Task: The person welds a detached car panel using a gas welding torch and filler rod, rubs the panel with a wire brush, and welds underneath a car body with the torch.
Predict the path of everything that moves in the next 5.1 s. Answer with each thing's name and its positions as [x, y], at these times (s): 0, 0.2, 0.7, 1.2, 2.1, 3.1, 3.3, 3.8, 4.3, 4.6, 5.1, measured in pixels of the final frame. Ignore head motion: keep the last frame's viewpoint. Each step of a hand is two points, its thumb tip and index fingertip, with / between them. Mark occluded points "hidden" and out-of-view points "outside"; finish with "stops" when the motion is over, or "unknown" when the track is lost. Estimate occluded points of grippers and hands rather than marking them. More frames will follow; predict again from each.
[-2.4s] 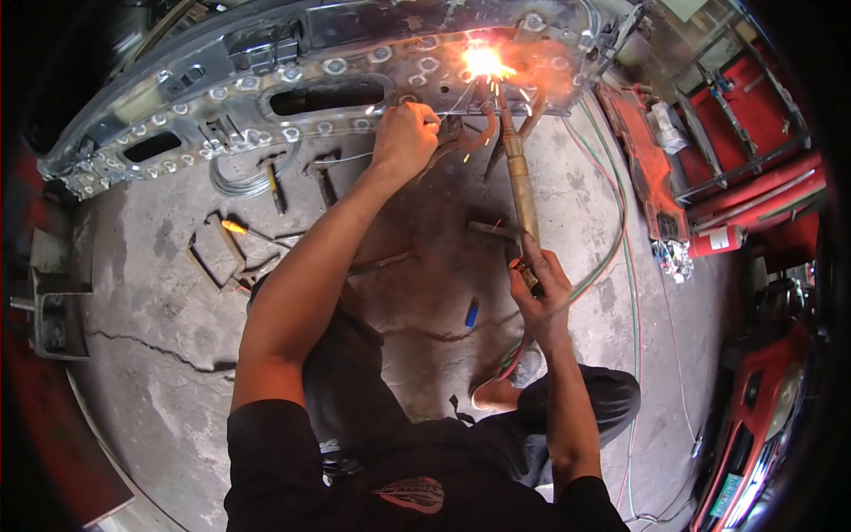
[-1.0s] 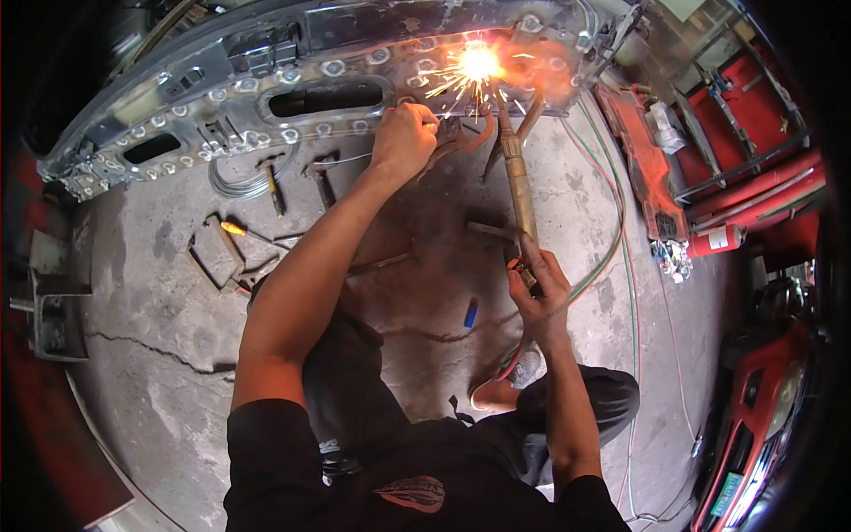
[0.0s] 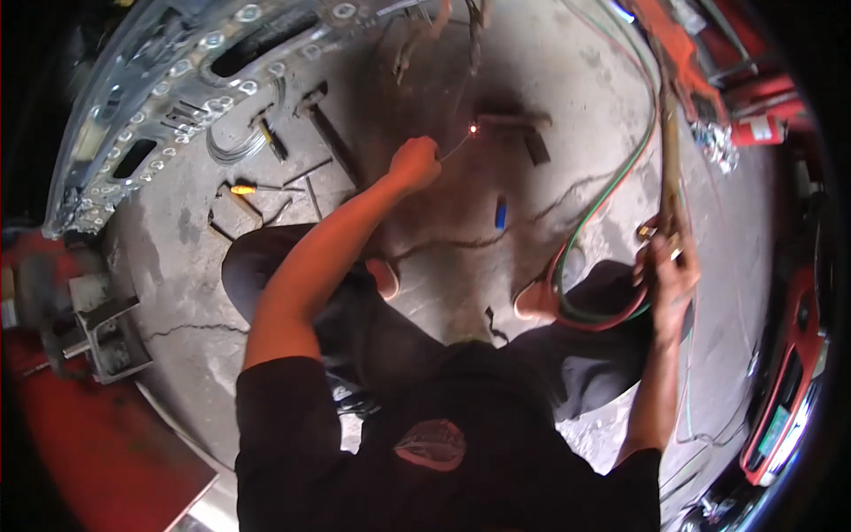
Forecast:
brass gas welding torch: [669, 153] [686, 155] [675, 146] [681, 137] [682, 144] [682, 153] [681, 150] [666, 162] [651, 142] [655, 140] [662, 139]
thin filler rod: [455, 148] [457, 159] [449, 174] [449, 174] [449, 174] hidden hidden hidden hidden hidden hidden
small metal-handled hammer: [386, 177] [386, 177] hidden hidden outside [377, 9] [399, 3] [422, 161] [409, 181] stops
left hand: [432, 164]/[435, 159] [447, 176]/[444, 172] [396, 179]/[393, 166] [401, 160]/[395, 155] outside [359, 25]/[347, 18] [387, 22]/[372, 17] [418, 174]/[413, 167] [495, 152]/[496, 138] [537, 120]/[526, 112] [533, 140]/[522, 119]
right hand: [658, 235]/[669, 201] [683, 208]/[685, 188] [679, 192]/[676, 180] [687, 192]/[683, 174] [683, 203]/[682, 182] [674, 213]/[679, 187] [675, 214]/[677, 188] [670, 204]/[666, 187] [658, 190]/[657, 180] [666, 187]/[660, 189] [667, 203]/[664, 186]

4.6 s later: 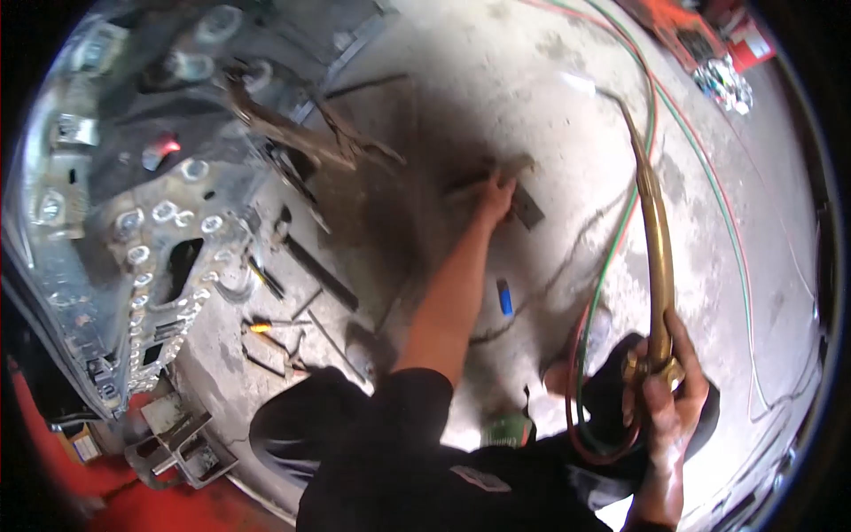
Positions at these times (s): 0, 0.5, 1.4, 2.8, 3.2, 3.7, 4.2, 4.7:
brass gas welding torch: [658, 246] [666, 259] [727, 307] [757, 336] [760, 347] [757, 351] [748, 358] [729, 353]
wooden wire brush: [492, 177] [494, 185] [479, 185] [318, 90] [341, 67] [357, 80] [273, 369] [227, 315]
left hand: [512, 180]/[499, 168] [517, 203]/[497, 178] [482, 246]/[451, 218] [312, 213]/[308, 106] [344, 165]/[324, 83] [361, 150]/[322, 95] [285, 434]/[324, 396] [229, 337]/[247, 328]
right hand: [655, 379]/[668, 314] [655, 394]/[670, 327] [697, 414]/[705, 348] [721, 425]/[729, 361] [718, 440]/[727, 369] [718, 433]/[727, 370] [713, 432]/[723, 373] [703, 428]/[711, 368]

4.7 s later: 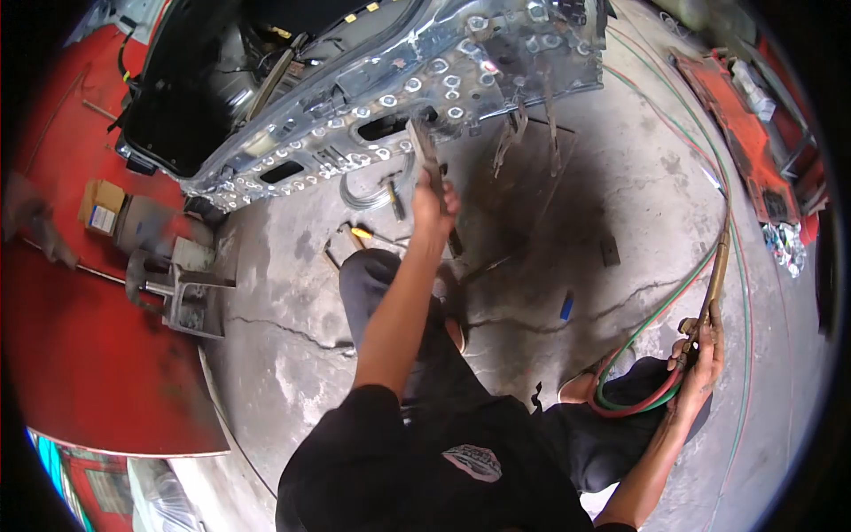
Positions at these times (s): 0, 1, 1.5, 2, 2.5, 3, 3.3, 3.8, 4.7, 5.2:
brass gas welding torch: [718, 270] [715, 270] [708, 255] [704, 249] [701, 259] [703, 261] [704, 259] [700, 258] [689, 237] [698, 239]
wooden wire brush: [427, 160] [440, 146] [441, 183] [518, 224] [481, 193] [442, 170] [452, 186] [469, 132] [504, 109] [504, 122]
left hand: [420, 170]/[439, 172] [430, 157]/[451, 162] [435, 196]/[456, 203] [489, 217]/[498, 232] [463, 210]/[492, 214] [438, 179]/[455, 183] [462, 177]/[471, 187] [489, 161]/[479, 154] [524, 134]/[510, 130] [524, 139]/[511, 136]
right hand: [707, 324]/[710, 303] [705, 323]/[709, 302] [700, 311]/[705, 291] [697, 304]/[700, 285] [696, 312]/[700, 291] [697, 313]/[700, 293] [697, 314]/[701, 293] [694, 314]/[698, 292] [683, 295]/[689, 275] [692, 296]/[697, 277]

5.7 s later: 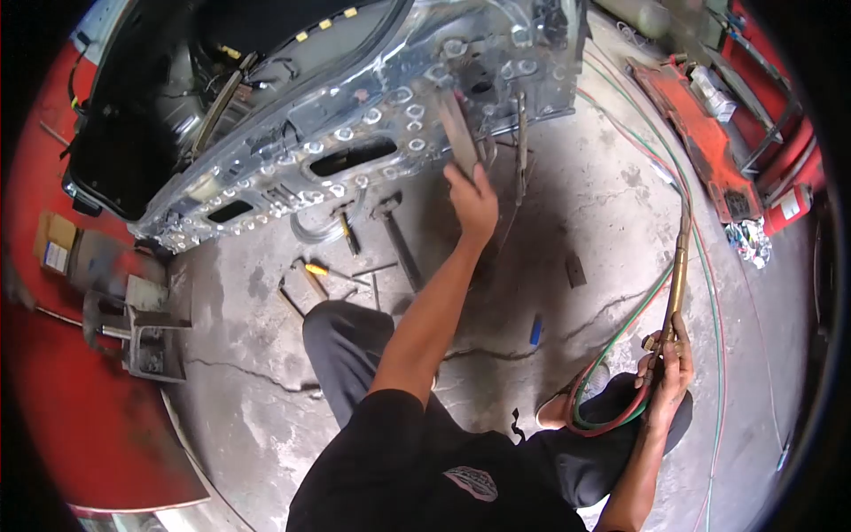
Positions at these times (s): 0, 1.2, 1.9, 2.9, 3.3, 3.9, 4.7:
brass gas welding torch: [678, 279] [685, 278] [686, 286] [683, 280] [670, 283] [645, 277] [521, 247]
wooden wire brush: [459, 136] [467, 183] [455, 133] [471, 169] [470, 284] [501, 291] [501, 291]
left hand: [480, 169]/[463, 165] [468, 202]/[450, 198] [466, 162]/[444, 154] [465, 189]/[450, 186] [464, 303]/[447, 291] [480, 316]/[470, 297] [470, 304]/[476, 294]
right hand: [672, 342]/[674, 315] [676, 344]/[678, 316] [678, 346]/[680, 320] [675, 343]/[675, 317] [669, 337]/[669, 316] [645, 331]/[648, 314] [528, 321]/[529, 287]

